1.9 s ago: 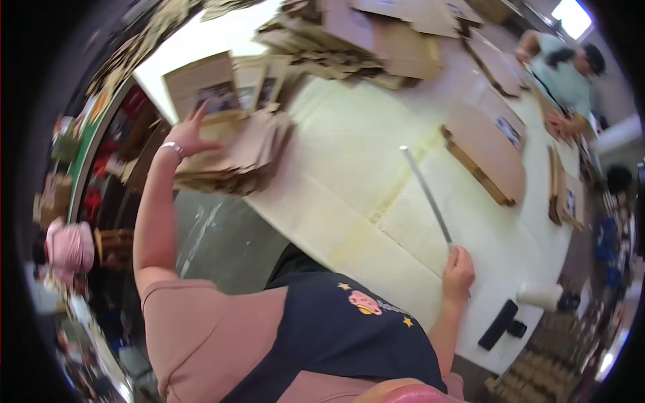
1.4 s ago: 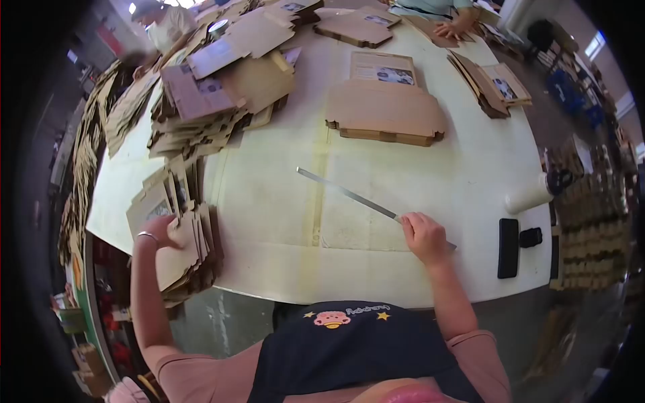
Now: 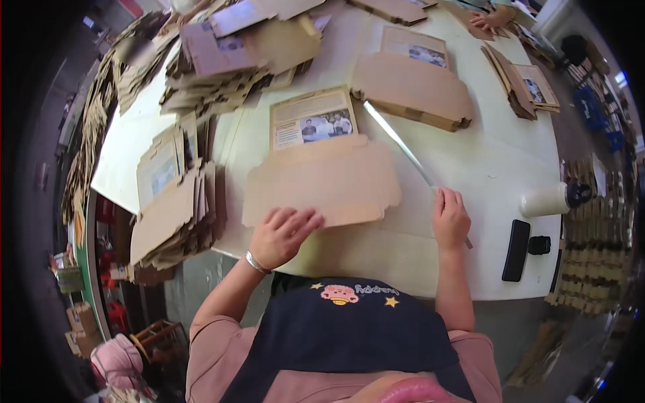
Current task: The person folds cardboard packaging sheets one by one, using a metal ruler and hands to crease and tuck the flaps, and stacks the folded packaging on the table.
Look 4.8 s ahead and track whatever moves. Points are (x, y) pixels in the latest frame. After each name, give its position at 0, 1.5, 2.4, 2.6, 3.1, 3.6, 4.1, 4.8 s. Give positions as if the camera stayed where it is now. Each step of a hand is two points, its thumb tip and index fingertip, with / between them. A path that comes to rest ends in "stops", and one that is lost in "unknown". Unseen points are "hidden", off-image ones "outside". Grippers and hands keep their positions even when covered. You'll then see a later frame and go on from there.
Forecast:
long metal ruler: (421, 171) (388, 235) (436, 236) (454, 230) (438, 230) (401, 215) (388, 216) (390, 212)
printed cardboard packaging sheet: (319, 166) (319, 183) (313, 183) (317, 212) (327, 217) (327, 214) (326, 211) (320, 215)
left hand: (300, 228)/(319, 218) (326, 208)/(322, 180) (334, 227)/(327, 196) (330, 249)/(328, 223) (321, 219)/(316, 171) (322, 223)/(318, 173) (322, 223)/(319, 175) (235, 149)/(265, 154)
right hand: (440, 192)/(441, 192) (398, 236)/(404, 226) (473, 237)/(477, 237) (493, 246)/(497, 243) (472, 242)/(479, 237) (421, 224)/(431, 220) (400, 221)/(408, 234) (398, 220)/(404, 216)

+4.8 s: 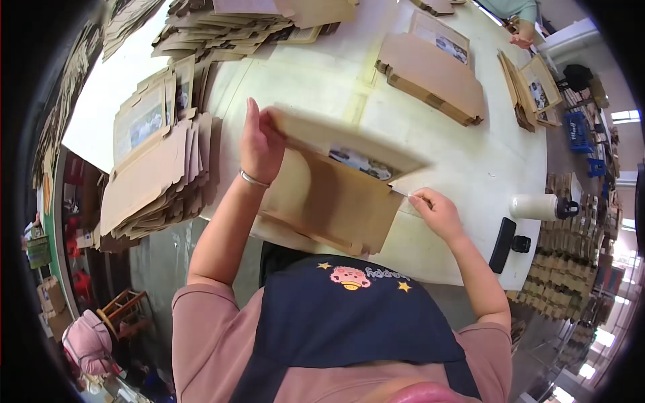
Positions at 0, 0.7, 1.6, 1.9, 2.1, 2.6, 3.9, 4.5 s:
long metal ruler: (401, 192) (398, 193) (395, 191) (394, 191) (396, 190) (401, 196) (374, 171) (391, 198)
printed cardboard packaging sheet: (333, 186) (325, 209) (323, 203) (321, 204) (324, 201) (314, 170) (164, 158) (158, 161)
left hand: (252, 99)/(287, 110) (378, 158)/(371, 143) (379, 157)/(381, 124) (378, 157)/(380, 125) (372, 154)/(384, 130) (299, 245)/(317, 225) (164, 157)/(159, 129) (268, 299)/(268, 297)
right hand: (410, 202)/(414, 198) (403, 200)/(412, 195) (400, 201)/(411, 198) (399, 201)/(410, 198) (403, 197)/(412, 196) (411, 192)/(403, 205) (408, 214)/(414, 204) (405, 221)/(411, 212)

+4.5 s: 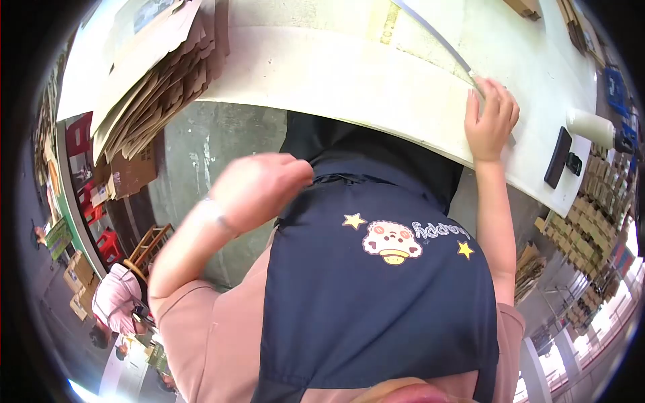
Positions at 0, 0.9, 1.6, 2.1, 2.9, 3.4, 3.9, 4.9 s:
left hand: (300, 185)/(300, 183) (320, 162)/(322, 154) (349, 166)/(345, 149) (353, 173)/(356, 142) (355, 165)/(353, 138) (356, 178)/(357, 144) (356, 166)/(354, 132) (336, 125)/(331, 111)
right hand: (471, 94)/(479, 82) (381, 179)/(381, 167) (386, 163)/(387, 157) (378, 167)/(382, 158) (379, 169)/(379, 157) (386, 175)/(383, 158) (389, 162)/(385, 151) (387, 156)/(384, 147)

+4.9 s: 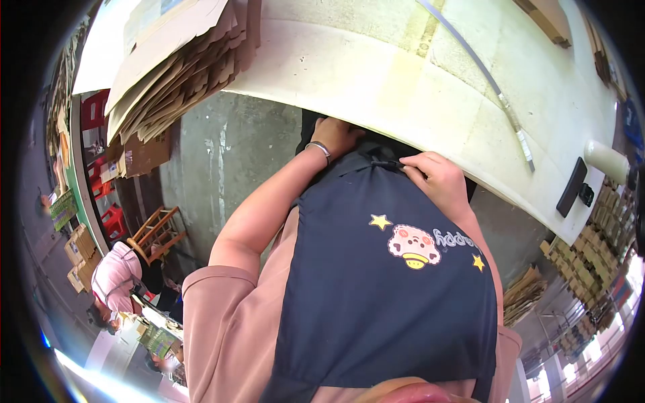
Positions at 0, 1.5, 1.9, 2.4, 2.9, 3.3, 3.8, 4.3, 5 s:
long metal ruler: (487, 76) (487, 76) (487, 76) (487, 76) (494, 88) (498, 89) (544, 136) (526, 173) (483, 149)
printed cardboard packaging sheet: (549, 15) (549, 15) (549, 15) (549, 15) (549, 15) hidden (445, 49) (427, 58) (424, 57)
left hand: (360, 131)/(356, 116) (369, 184)/(379, 163) (368, 190)/(382, 157) (364, 182)/(379, 167) (532, 6)/(546, 2) outside (385, 115)/(418, 102) (412, 81)/(432, 48) (413, 82)/(432, 46)
right hand: (410, 170)/(408, 161) (405, 186)/(404, 174) (405, 191)/(403, 169) (445, 186)/(443, 169) (501, 113)/(521, 104) (508, 113)/(521, 117) (549, 187)/(545, 189) (555, 207)/(558, 210) (497, 158)/(506, 151)

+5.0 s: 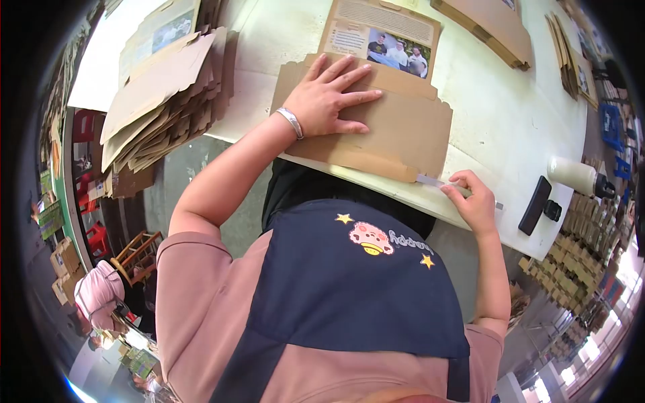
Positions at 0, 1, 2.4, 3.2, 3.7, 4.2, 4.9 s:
long metal ruler: (431, 181) (474, 204) (440, 156) (435, 155) (434, 151) (446, 149) (435, 121)
printed cardboard packaging sheet: (368, 106) (357, 108) (355, 132) (345, 154) (346, 153) (336, 145) (107, 55)
left hand: (363, 127)/(380, 92) (370, 162)/(379, 122) (366, 138)/(381, 83) (292, 64)/(302, 101) (411, 105)/(413, 86) (405, 156)/(433, 128) (154, 76)/(158, 51)
right hand: (446, 189)/(455, 181) (512, 228)/(514, 221) (450, 173)/(451, 176) (445, 164)/(456, 165) (442, 159)/(460, 156) (454, 162)/(459, 163) (465, 159)/(464, 166)

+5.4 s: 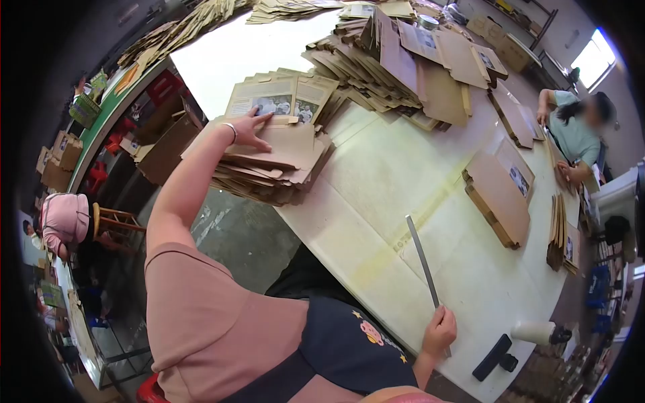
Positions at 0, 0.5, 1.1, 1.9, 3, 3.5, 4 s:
long metal ruler: (430, 282) (433, 287) (433, 286) (455, 301) (415, 314) (412, 308) (449, 338)
printed cardboard packaging sheet: (501, 189) (501, 189) (502, 191) (385, 232) (385, 235) (389, 230) (372, 265)
left hand: (266, 152)/(271, 112) (376, 138)/(392, 118) (483, 207)/(489, 209) (384, 258)/(405, 244) (389, 286)/(397, 257) (399, 267)/(413, 241) (381, 287)/(396, 259)
right hand: (441, 307)/(441, 312) (443, 305)/(441, 311) (443, 305)/(442, 310) (466, 329)/(467, 329) (423, 323)/(429, 322) (425, 316)/(423, 327) (470, 364)/(474, 361)

